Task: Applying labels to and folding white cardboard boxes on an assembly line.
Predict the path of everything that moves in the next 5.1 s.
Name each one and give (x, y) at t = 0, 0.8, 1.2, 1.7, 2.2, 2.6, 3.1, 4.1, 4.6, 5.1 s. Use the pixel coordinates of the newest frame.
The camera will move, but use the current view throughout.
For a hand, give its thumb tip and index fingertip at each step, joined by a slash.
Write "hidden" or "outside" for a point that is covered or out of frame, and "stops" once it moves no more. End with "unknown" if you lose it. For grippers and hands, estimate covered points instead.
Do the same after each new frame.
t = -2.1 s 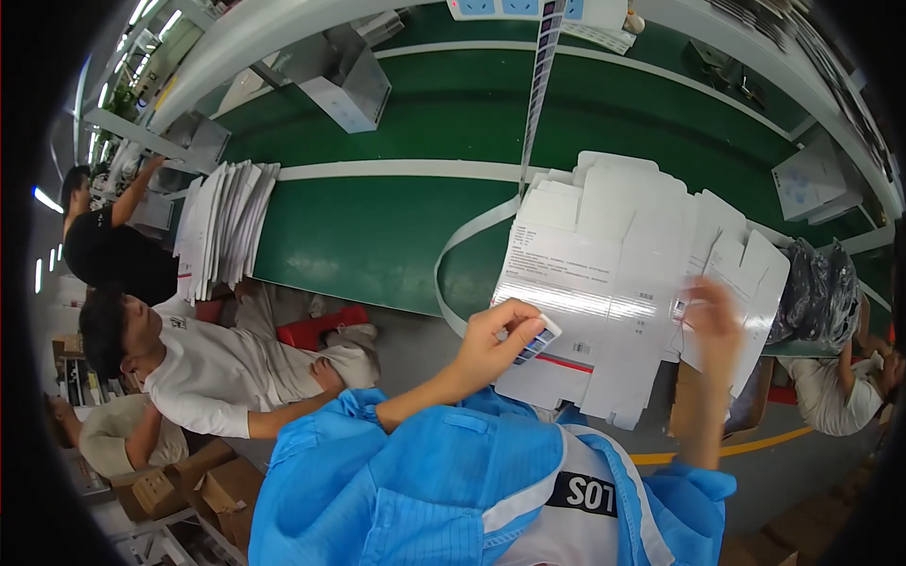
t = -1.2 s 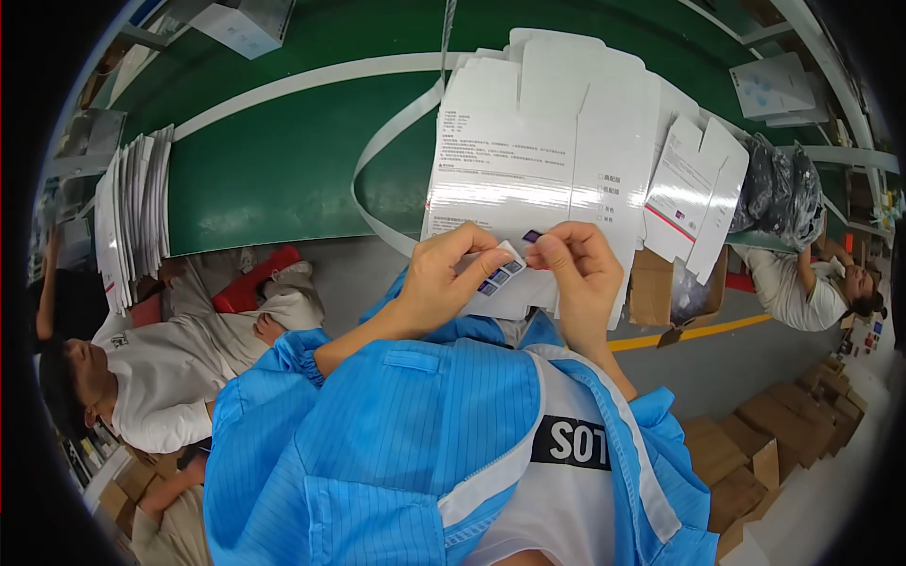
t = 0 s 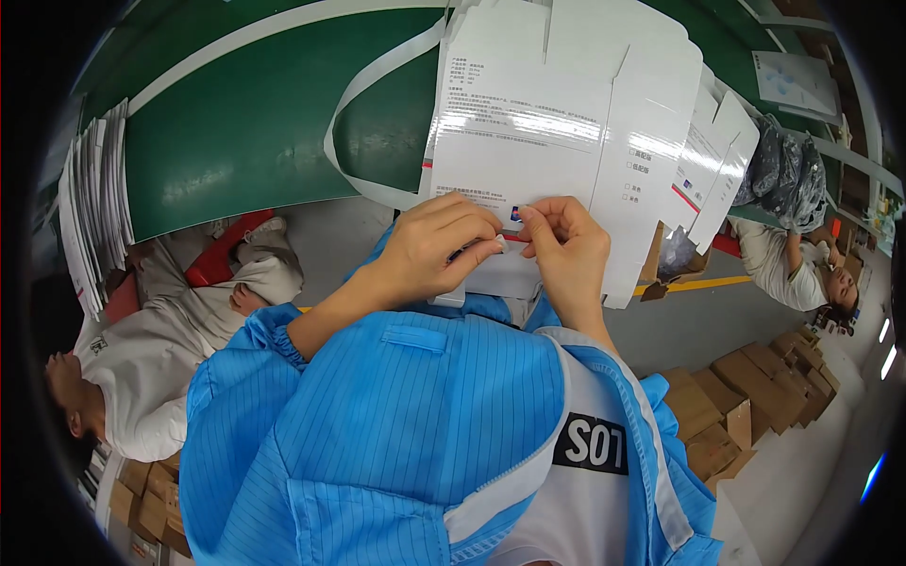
flat white cardboard box: (559, 141) (559, 141) (566, 146) (621, 147) (708, 173) (680, 126) (721, 141) stops
strip of purple labels: hidden hidden hidden (476, 257) (473, 257) (471, 237) (503, 247) (523, 249) hidden hidden
small purple sticker: (517, 214) (524, 215) (802, 246) (802, 246) (802, 246) (802, 246) hidden hidden hidden hidden
small purple sticker: hidden hidden hidden hidden hidden hidden hidden (582, 196) (564, 215) (564, 214)
right hand: (526, 212)/(529, 212) (580, 210)/(604, 197) (644, 216)/(672, 201) (696, 212)/(700, 200) (736, 218)/(739, 215) (699, 146)/(717, 142) (523, 244)/(535, 201) (600, 203)/(599, 203) (585, 211)/(585, 214) unknown

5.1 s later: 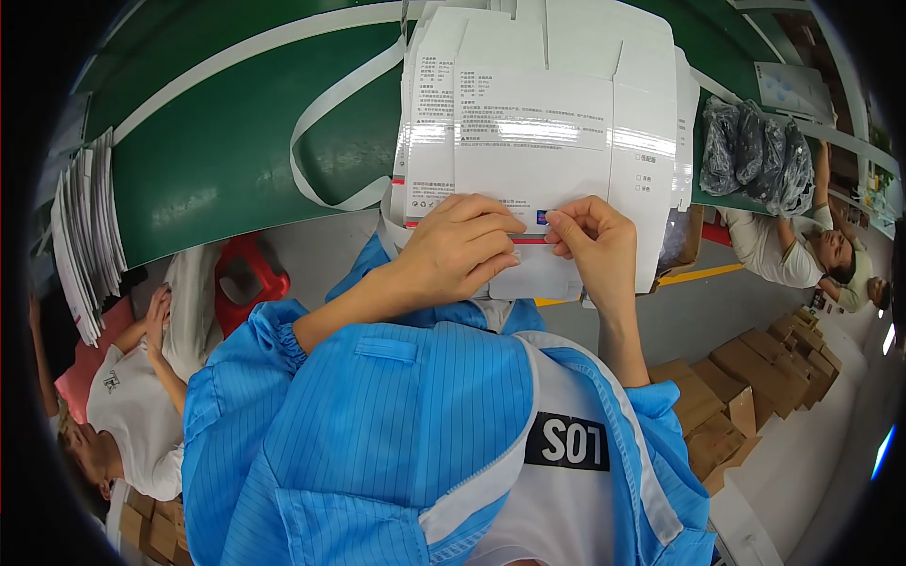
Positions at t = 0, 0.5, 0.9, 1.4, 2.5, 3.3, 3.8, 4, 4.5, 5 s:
flat white cardboard box: (552, 141) (552, 141) (552, 141) (552, 142) (691, 149) stops
strip of purple labels: hidden hidden hidden hidden (506, 234) (487, 249) hidden hidden hidden hidden
small purple sticker: (542, 218) (541, 216) (538, 214) (681, 185) stops
small purple sticker: hidden hidden hidden hidden hidden (526, 208) (503, 204) stops
left hand: (509, 263)/(504, 254) (513, 262)/(536, 227) (512, 265)/(511, 249) (516, 271)/(509, 262) (505, 225)/(503, 226) (488, 254)/(477, 245) (474, 248)/(465, 241) stops

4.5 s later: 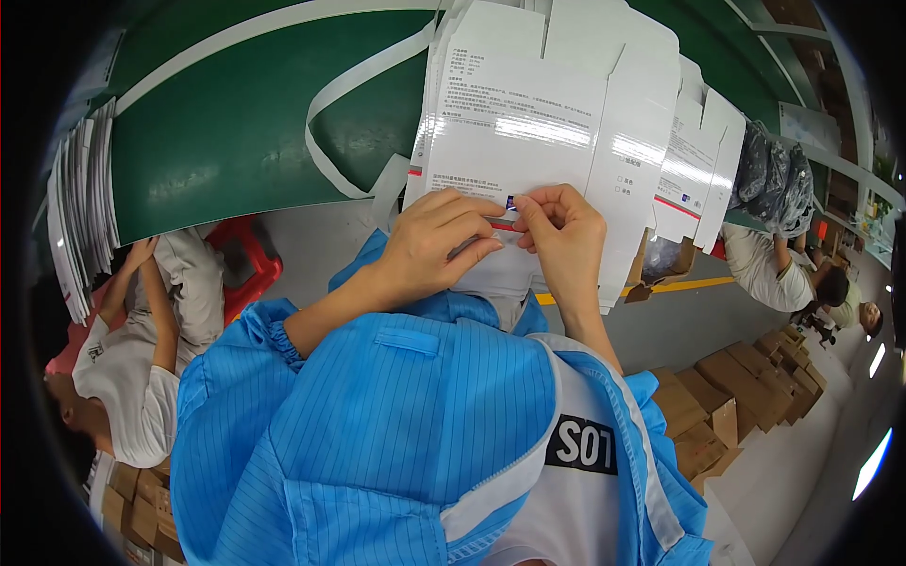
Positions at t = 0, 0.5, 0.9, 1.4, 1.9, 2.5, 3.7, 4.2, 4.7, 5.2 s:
flat white cardboard box: (546, 141) (546, 141) (547, 144) (557, 129) (699, 165) stops
strip of purple labels: hidden hidden hidden (504, 251) (507, 232) (514, 225) hidden hidden hidden hidden
small purple sticker: (511, 204) (514, 198) (690, 204) stops
left hand: (491, 246)/(481, 237) (490, 250)/(481, 241) (494, 264)/(489, 255) (502, 257)/(496, 252) (506, 222)/(499, 220) (504, 237)/(504, 223) (490, 246)/(480, 237) (493, 249)/(483, 239) (490, 252)/(480, 244) (508, 264)/(496, 260)
right hand: (519, 199)/(525, 203) (552, 202)/(578, 189) (625, 206)/(656, 192) (674, 208)/(693, 191) (710, 194)/(721, 178) (522, 239)/(533, 218) (522, 205)/(525, 206) (523, 203)/(526, 205) (554, 205)/(571, 203) (632, 214)/(660, 201)

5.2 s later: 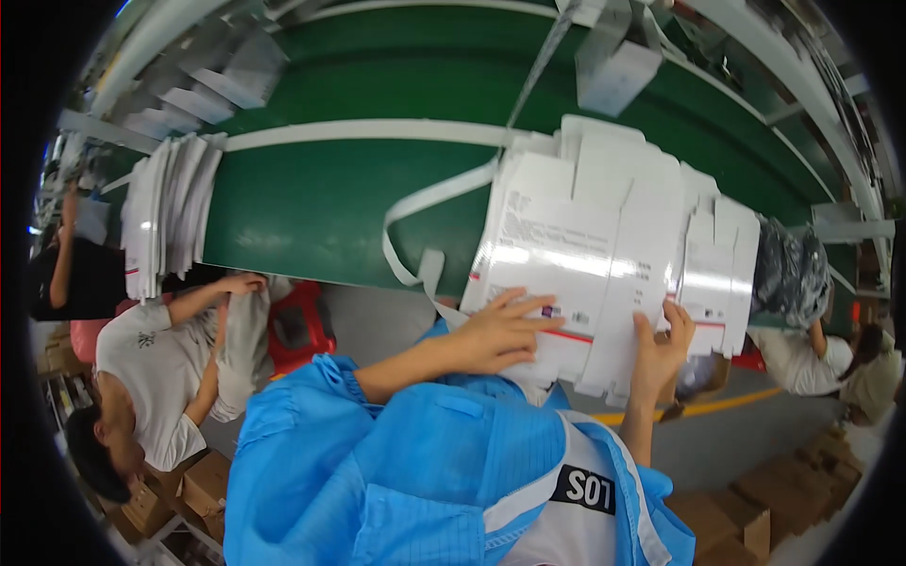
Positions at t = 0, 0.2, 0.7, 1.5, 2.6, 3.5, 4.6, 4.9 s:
flat white cardboard box: (583, 262) (583, 258) (674, 244) (773, 337) stops
strip of purple labels: hidden hidden (520, 327) outside (518, 25) (278, 101) hidden hidden
left hand: (530, 356)/(521, 353) (534, 359)/(525, 357) (527, 340)/(527, 337) (367, 368)/(364, 360) (434, 205)/(483, 171) (190, 249)/(238, 207) unknown
right hand: (639, 317)/(663, 304) (640, 319)/(663, 302) (731, 295)/(736, 280) outside unknown

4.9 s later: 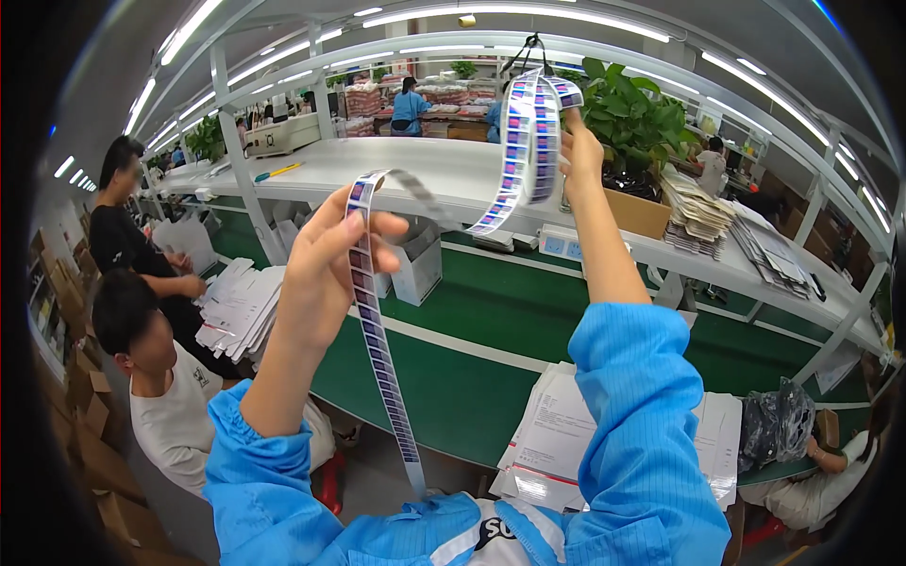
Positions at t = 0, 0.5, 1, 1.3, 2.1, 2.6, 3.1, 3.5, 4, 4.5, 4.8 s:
strip of purple labels: (361, 233) (521, 259) (493, 227) (498, 224) (532, 226) (526, 230) (523, 234) (549, 239) (527, 240) stops
roll of labels: (535, 139) (514, 132) (524, 135) (524, 135) (524, 143) (526, 138) (522, 138) (538, 152) stops
left hand: (349, 212)/(377, 193) (484, 138)/(473, 132) (535, 121)/(508, 104) (524, 98)/(501, 88) (532, 92)/(531, 65) (486, 90)/(482, 77) (490, 88)/(483, 77) (565, 122)/(565, 120) (590, 126)/(590, 121) (595, 119)/(591, 114) (593, 119)/(589, 115)
right hand: (562, 118)/(555, 121) (549, 99)/(529, 105) (566, 107)/(551, 111) (584, 86)/(565, 89) (560, 99)/(559, 96) (557, 109)/(563, 103) (573, 129)/(580, 119) (595, 131)/(594, 129) stops

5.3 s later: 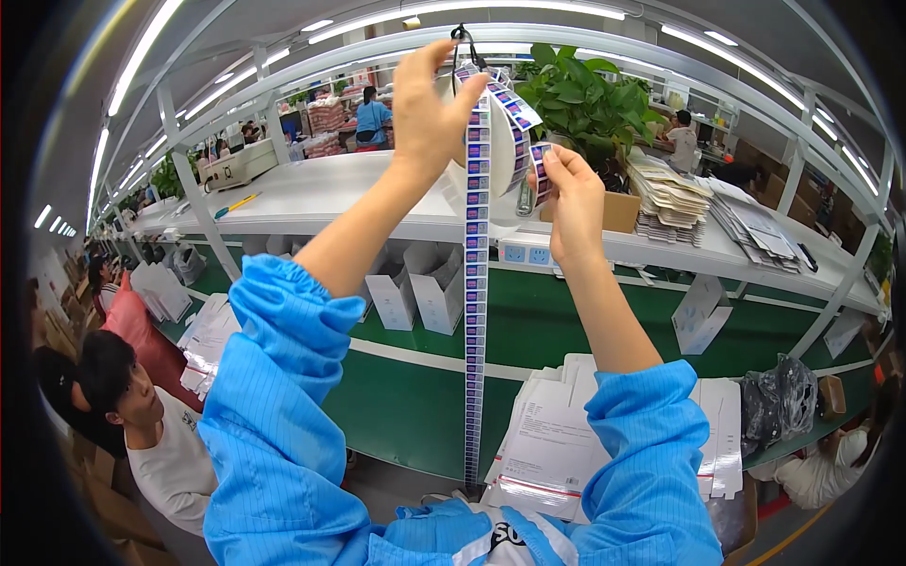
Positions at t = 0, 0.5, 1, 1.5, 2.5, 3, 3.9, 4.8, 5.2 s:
strip of purple labels: (476, 269) (485, 270) (504, 263) (540, 258) (482, 257) (439, 252) (440, 258) (443, 256) (451, 254)
roll of labels: (493, 149) (479, 141) (468, 138) (472, 137) (474, 138) (477, 137) (476, 140) (477, 137) (488, 143)
left hand: (488, 83)/(470, 64) (460, 101)/(444, 98) (428, 104)/(417, 91) (450, 88)/(446, 81) (446, 84)/(430, 80) (427, 63)/(434, 72) (430, 61)/(435, 69) (437, 54)/(443, 59) (452, 53)/(456, 58)
right hand: (548, 153)/(538, 147) (532, 134)/(556, 118) (482, 99)/(514, 77) (531, 114)/(536, 110) (531, 103)/(520, 99) (488, 69)/(474, 56) (476, 67)/(484, 58) (486, 58)/(491, 66) (514, 45)/(498, 54)

